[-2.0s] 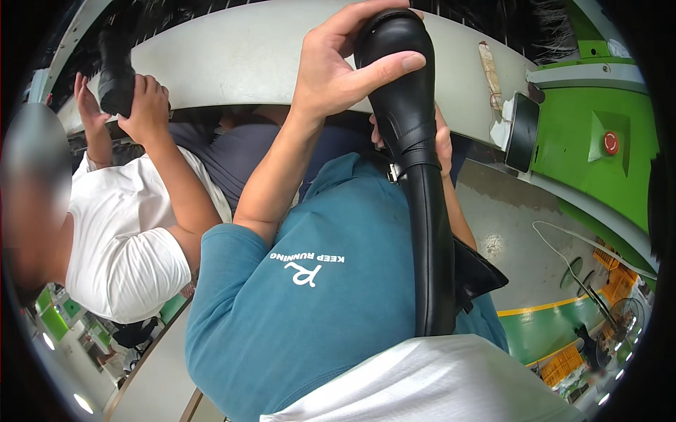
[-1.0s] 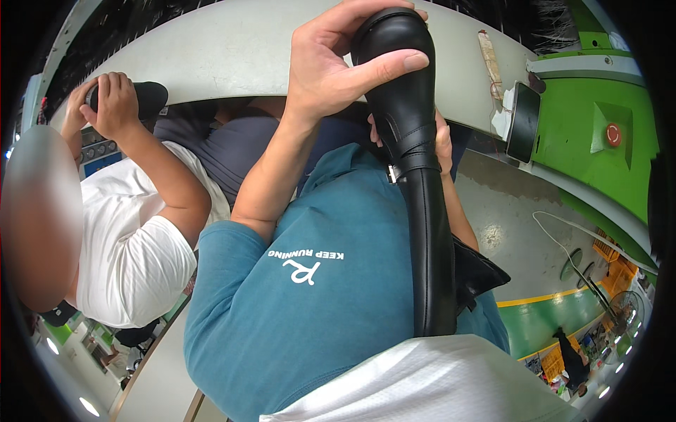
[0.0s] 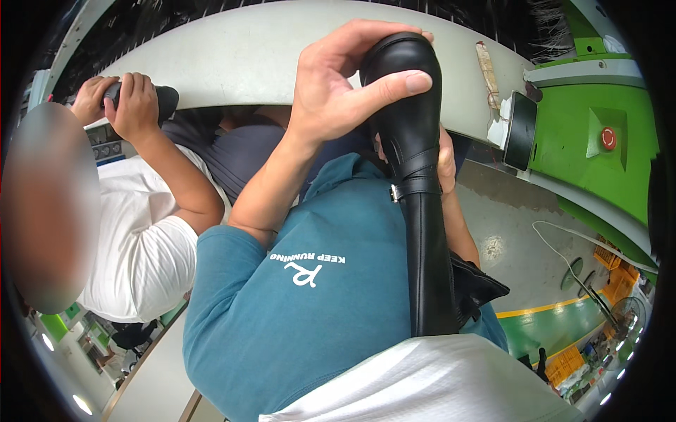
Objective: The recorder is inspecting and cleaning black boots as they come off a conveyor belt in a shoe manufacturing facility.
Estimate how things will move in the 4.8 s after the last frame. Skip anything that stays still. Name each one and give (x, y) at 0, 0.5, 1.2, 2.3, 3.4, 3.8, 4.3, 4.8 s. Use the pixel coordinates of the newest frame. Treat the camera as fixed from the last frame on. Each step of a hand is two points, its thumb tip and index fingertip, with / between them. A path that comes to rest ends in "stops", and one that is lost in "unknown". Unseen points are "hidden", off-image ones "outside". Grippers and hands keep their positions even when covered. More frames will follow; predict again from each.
black quilted buckle boot: (418, 181) (420, 192) (444, 177) (450, 63) (386, 69) (369, 65) (403, 56) (441, 25)
left hand: (416, 84)/(415, 26) (423, 114)/(412, 43) (396, 110)/(374, 44) (360, 132)/(348, 58) (371, 113)/(365, 75) (372, 102)/(364, 73) (372, 102)/(366, 74) (400, 87)/(399, 48)
right hand: (461, 156)/(396, 108) (440, 174)/(408, 113) (450, 141)/(464, 117) (470, 87)/(469, 63) (389, 103)/(385, 89) (382, 92)/(379, 69) (409, 34)/(434, 29) (450, 16)/(478, 3)

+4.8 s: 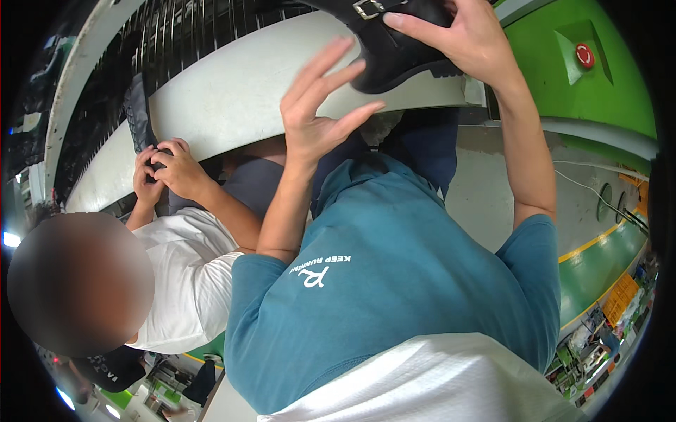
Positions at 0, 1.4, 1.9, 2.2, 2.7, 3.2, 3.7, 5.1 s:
black quilted buckle boot: (389, 30) (333, 38) (347, 37) (362, 45) (326, 71) (346, 96) (349, 90) (326, 98)
left hand: (376, 97)/(362, 64) (367, 37)/outside (379, 49)/(352, 9) (392, 57)/(361, 15) (324, 91)/(332, 57) (365, 119)/(331, 77) (361, 112)/(325, 81) (344, 106)/(312, 92)
right hand: (392, 20)/outside outside outside (433, 3)/(390, 4) (376, 105)/(358, 61) (381, 104)/(376, 92) (379, 102)/(361, 50) (349, 111)/(343, 96)

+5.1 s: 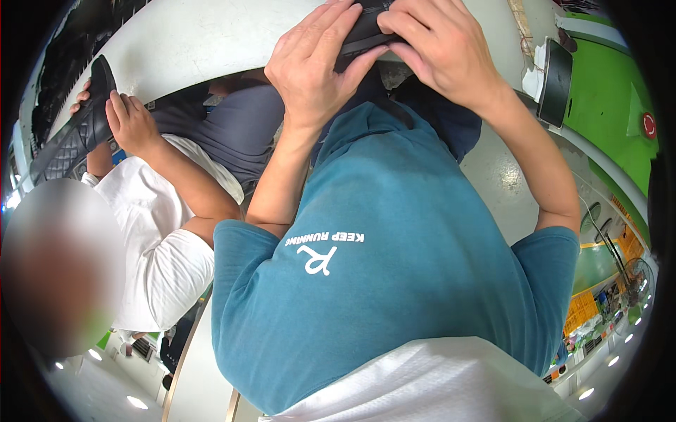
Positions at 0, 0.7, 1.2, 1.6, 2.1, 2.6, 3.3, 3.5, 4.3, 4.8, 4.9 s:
black quilted buckle boot: (368, 23) (375, 9) outside (451, 3) (312, 12) outside hidden hidden hidden hidden hidden
left hand: (387, 39)/(353, 11) (380, 37)/(362, 18) (385, 66)/(368, 47) (379, 97)/(344, 45) (410, 46)/(377, 8) outside unknown
right hand: (394, 48)/(393, 27) (403, 46)/(409, 5) outside (469, 15)/outside (451, 30)/outside (444, 30)/(452, 18) (440, 30)/(446, 26) (437, 30)/(443, 26) (434, 27)/(439, 25) (435, 22)/(447, 12) (441, 18)/(454, 6)

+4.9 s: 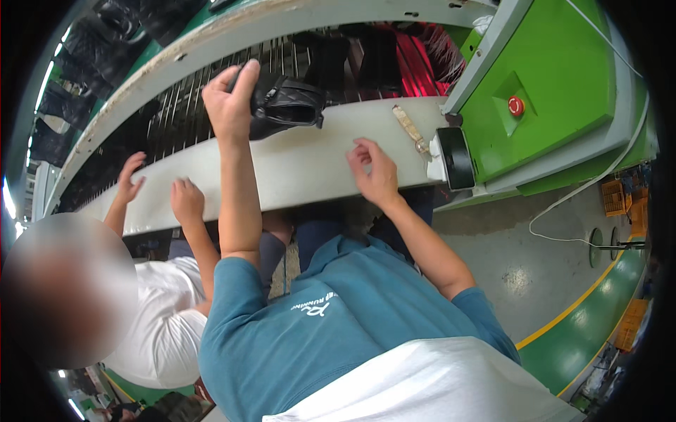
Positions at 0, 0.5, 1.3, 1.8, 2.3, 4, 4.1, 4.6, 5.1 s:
black quilted buckle boot: (280, 105) (330, 165) (331, 159) (391, 180) (405, 166) (367, 212) (365, 216) (365, 219) (367, 222)
black rubber boot sole: hidden hidden hidden hidden hidden (349, 122) (342, 132) (337, 134) (337, 136)
left hand: (257, 63)/(252, 89) (307, 85)/(324, 94) (240, 84)/(281, 131) (434, 76)/(412, 102) outside (335, 127)/(340, 110) (353, 147)/(342, 113) (358, 155)/(343, 119) (359, 160)/(344, 129)
right hand: (351, 155)/(357, 143) (361, 121)/(351, 136) (347, 140)/(353, 158) (375, 126)/(346, 132) (382, 125)/(349, 144) (377, 172)/(356, 162) (374, 178)/(354, 168) (375, 178)/(353, 169) (375, 179)/(353, 175)

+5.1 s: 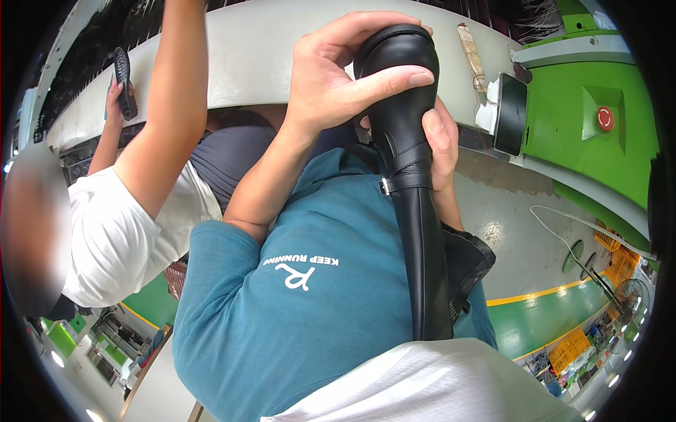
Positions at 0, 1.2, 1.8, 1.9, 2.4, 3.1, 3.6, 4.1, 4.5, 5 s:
black quilted buckle boot: (410, 177) (413, 187) (420, 190) (424, 191) (474, 181) (423, 149) (413, 136) (412, 134) (435, 116) (412, 152)
black rubber boot sole: (394, 31) (399, 38) (406, 38) (408, 38) (251, 20) (332, 31) (332, 31) (332, 31) (341, 35) hidden
left hand: (423, 79)/(413, 26) (418, 77)/(405, 32) (428, 86)/(424, 23) (428, 91)/(424, 21) outside (431, 92)/(412, 5) (438, 84)/(436, 36) (379, 24)/outside outside (403, 17)/outside
right hand: (433, 112)/(395, 89) (439, 118)/(399, 89) (444, 115)/(407, 88) (449, 116)/(404, 84) (474, 125)/(462, 104) (437, 109)/(428, 54) (422, 96)/(419, 55) (427, 94)/(410, 59) (460, 59)/(409, 48) (428, 74)/(386, 70)

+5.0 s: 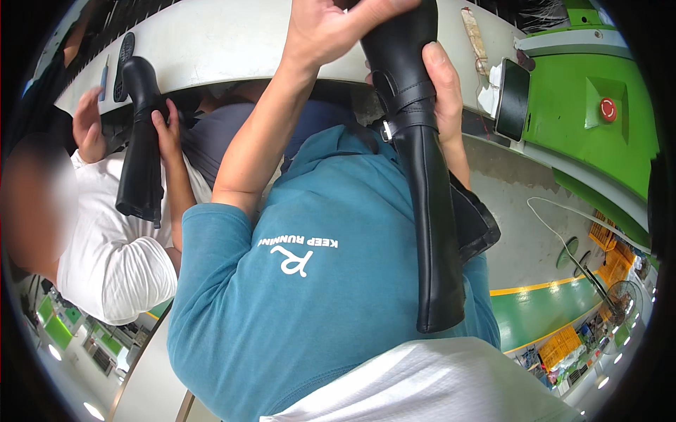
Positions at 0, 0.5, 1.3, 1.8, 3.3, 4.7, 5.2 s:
black quilted buckle boot: (414, 127) (411, 127) (409, 138) (410, 150) (405, 151) (436, 95) outside
black rubber boot sole: hidden hidden outside outside (360, 10) (340, 5) (384, 72)
left hand: outside (424, 15)/outside (423, 36)/outside (425, 37)/outside (404, 60)/(396, 2) (345, 73)/(338, 14) (362, 88)/(345, 41)
right hand: (432, 50)/(388, 46) (428, 51)/(387, 52) (430, 61)/(392, 56) (428, 72)/(391, 55) (441, 83)/(415, 60) (451, 58)/(433, 17) (431, 10)/(424, 16)

